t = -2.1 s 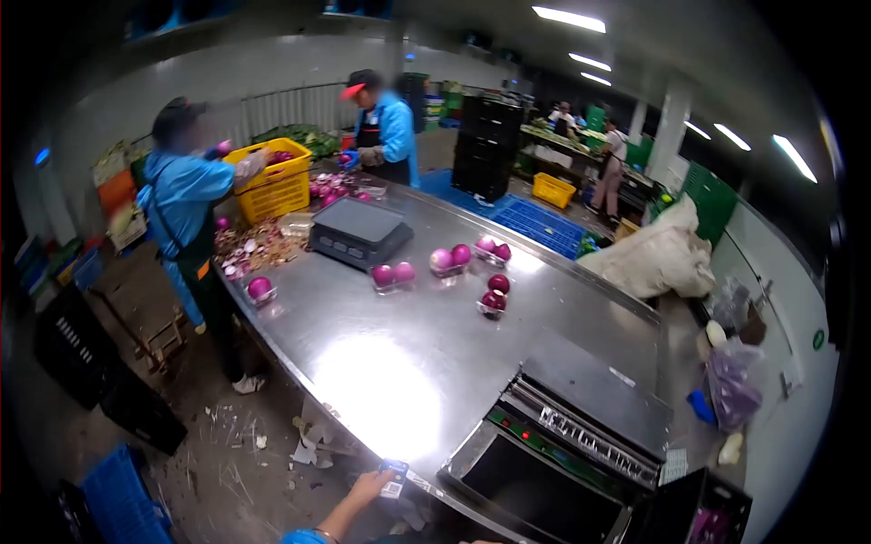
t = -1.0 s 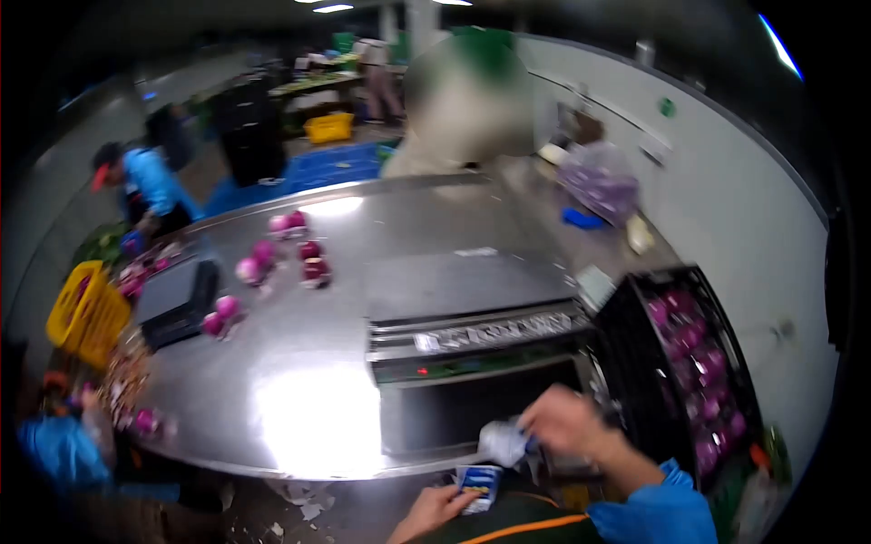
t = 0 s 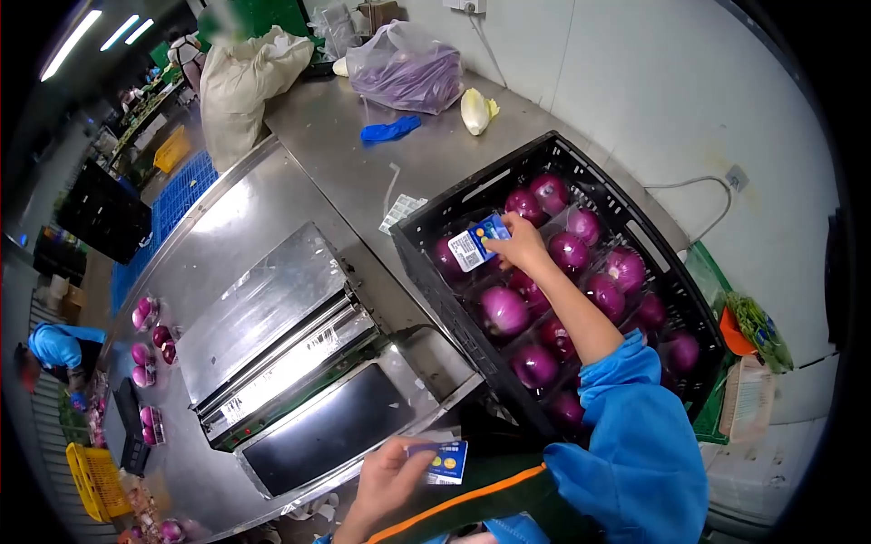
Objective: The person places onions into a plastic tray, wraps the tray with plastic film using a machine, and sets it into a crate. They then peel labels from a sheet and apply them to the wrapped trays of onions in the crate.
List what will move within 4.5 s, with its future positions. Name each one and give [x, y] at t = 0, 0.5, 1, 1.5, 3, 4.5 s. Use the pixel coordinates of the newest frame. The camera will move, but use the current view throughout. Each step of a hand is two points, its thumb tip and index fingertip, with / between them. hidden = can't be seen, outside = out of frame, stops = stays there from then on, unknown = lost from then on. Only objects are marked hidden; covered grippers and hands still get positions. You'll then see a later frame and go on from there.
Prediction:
strip of blue labels: [444, 461] [446, 442] [406, 440] [469, 473] [462, 455] [551, 504]
left hand: [429, 455]/[427, 447] [434, 439]/[433, 435] [418, 468]/[399, 400] [454, 466]/[458, 451] [459, 482]/[447, 390] [537, 486]/[537, 478]
right hand: [490, 244]/[499, 227] [478, 402]/[463, 367] [537, 287]/[544, 266] [504, 470]/[490, 429] [609, 393]/[616, 378] [577, 510]/[582, 486]

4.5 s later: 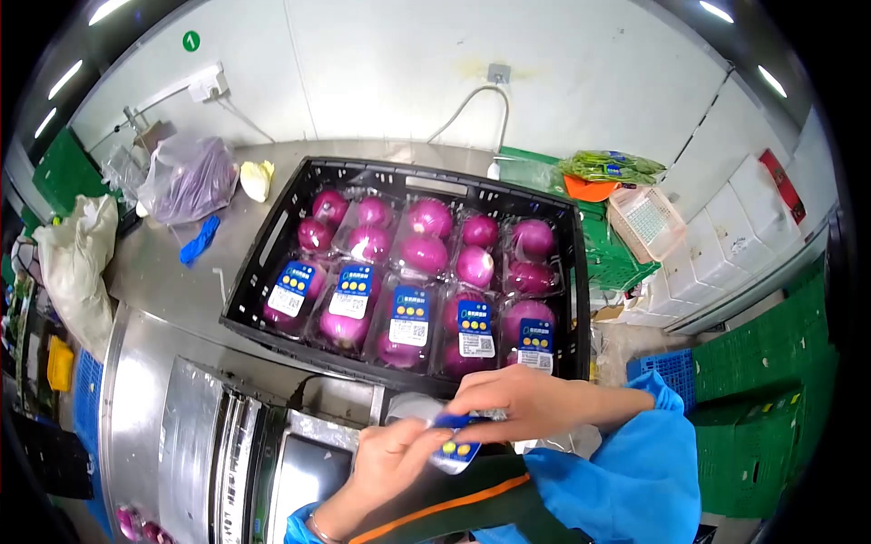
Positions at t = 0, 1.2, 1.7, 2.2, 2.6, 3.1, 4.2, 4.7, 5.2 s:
strip of blue labels: [457, 443] [414, 412] [384, 436] [399, 424] [364, 446] [415, 425] [370, 413] [314, 439] [305, 538]
blue and white label: hidden hidden hidden [435, 256] [426, 222] [409, 222] [409, 222] hidden hidden
left hand: [441, 437]/[439, 430] [428, 429]/[427, 422] [375, 444]/[364, 416] [408, 436]/[408, 434] [369, 466]/[352, 428] [402, 415]/[403, 421] [357, 415]/[359, 409] [341, 463]/[310, 429] outside
right hand: [473, 433]/[455, 411] [490, 248]/[485, 233] [487, 275]/[487, 249] [448, 235]/[443, 222] [436, 222]/[430, 192] [410, 384]/[393, 375] [366, 406]/[339, 386] [320, 202]/[321, 192] [308, 258]/[307, 234]

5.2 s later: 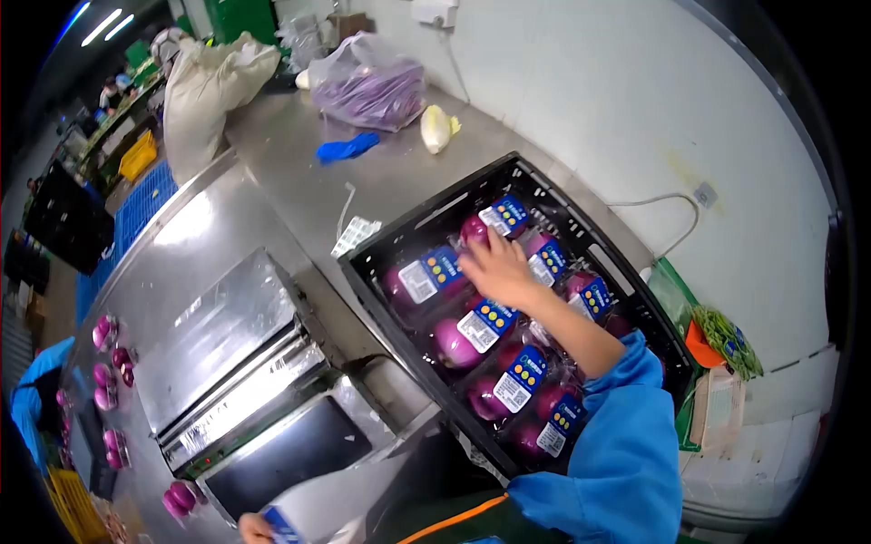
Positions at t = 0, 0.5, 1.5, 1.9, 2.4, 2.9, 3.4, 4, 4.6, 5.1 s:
strip of blue labels: [293, 520] outside outside outside outside outside outside outside hidden hidden
sheet of small green stickers: [357, 235] [357, 235] [357, 235] [357, 235] [357, 235] [374, 242] [230, 193] [164, 458] [245, 536] [460, 516]
right hand: [469, 260]/[479, 233] [523, 238]/[529, 229] outside/[270, 534] outside/[287, 533] [288, 330]/[291, 300] [372, 232]/[368, 221] [275, 181]/[262, 175] [167, 481]/[132, 423] [267, 531]/[237, 510] [502, 522]/[519, 481]

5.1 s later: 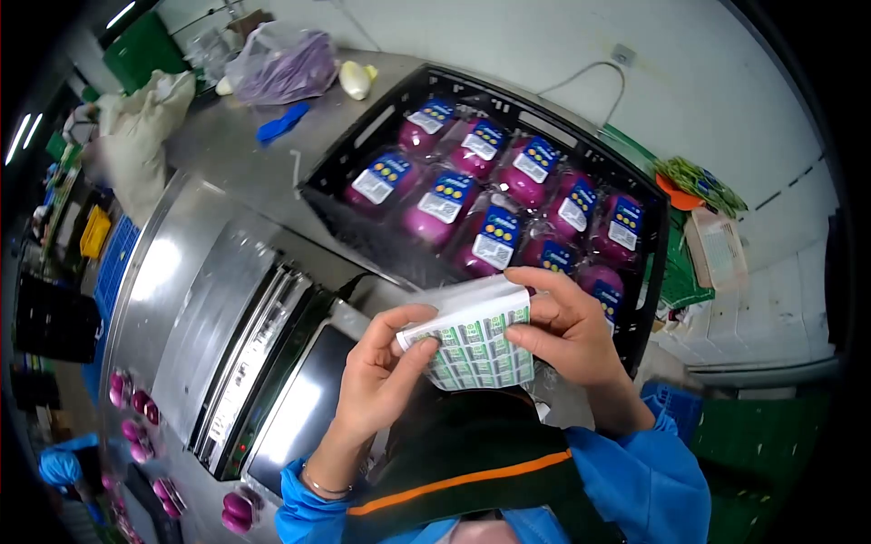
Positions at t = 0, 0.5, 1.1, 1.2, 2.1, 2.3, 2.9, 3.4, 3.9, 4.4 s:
sheet of small green stickers: [470, 340] [524, 241] [517, 270] [521, 279] [497, 378] [490, 371] [440, 358] [427, 357] [441, 325] [438, 340]
left hand: [432, 354]/[421, 307] [515, 235]/[491, 178] [495, 301]/[503, 270] [493, 323]/[505, 287] [492, 351]/[485, 349] [488, 339]/[483, 342] [425, 317]/[424, 314] [400, 324]/[404, 304] [390, 316]/[404, 299] [405, 300]/[412, 300]
right hand: [516, 331]/[509, 273] [632, 216]/[632, 163] [572, 338]/[606, 278] [560, 347]/[584, 291] [540, 370]/[538, 363] [529, 370]/[528, 363] [605, 277]/[626, 246] [558, 232]/[580, 220] [500, 206]/[511, 213] [416, 291]/[417, 284]

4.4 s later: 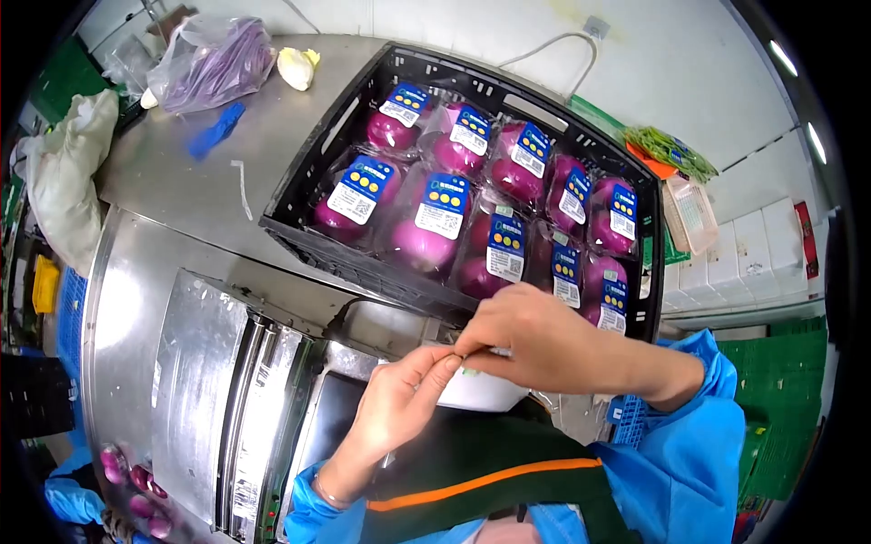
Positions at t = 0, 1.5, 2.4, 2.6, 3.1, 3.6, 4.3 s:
sheet of small green stickers: [476, 384] [356, 356] [512, 371] [527, 400] [548, 361] [525, 316] [519, 316]
small green sticker: hidden hidden hidden hidden hidden [638, 174] [559, 124]
left hand: [451, 364]/[452, 358] [351, 398]/[328, 367] [480, 388]/[473, 356] [486, 374]/[478, 360] [523, 339]/[512, 333] [496, 291]/[489, 290] [494, 299]/[483, 286]
right hand: [476, 364]/[474, 355] [383, 142]/[390, 146] [571, 362]/[562, 339] [581, 366]/[576, 349] [580, 355]/[579, 351] [627, 181]/[643, 166] [569, 128]/[568, 135]

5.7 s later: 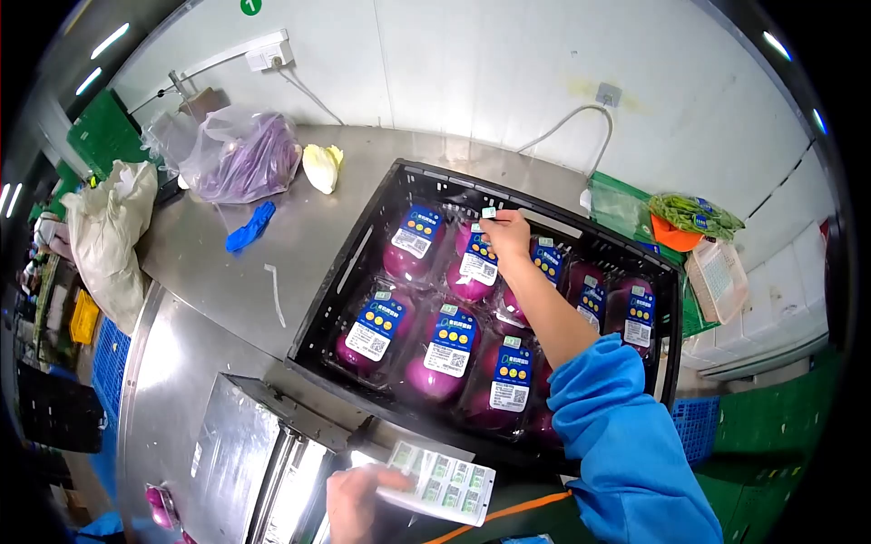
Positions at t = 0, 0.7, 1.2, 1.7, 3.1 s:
sheet of small green stickers: [435, 483] [230, 465] [272, 395] [293, 398] [293, 398]
small green sticker: [489, 212] [415, 210] hidden hidden hidden
left hand: [346, 471]/[394, 478] [223, 499]/[208, 491] [225, 442]/[198, 425] [392, 509]/[375, 491] outside/[520, 531]
right hand: [480, 221]/[494, 216] [417, 204]/[419, 209] [414, 264]/[420, 264] [655, 378]/[679, 355] [661, 366]/[684, 333]

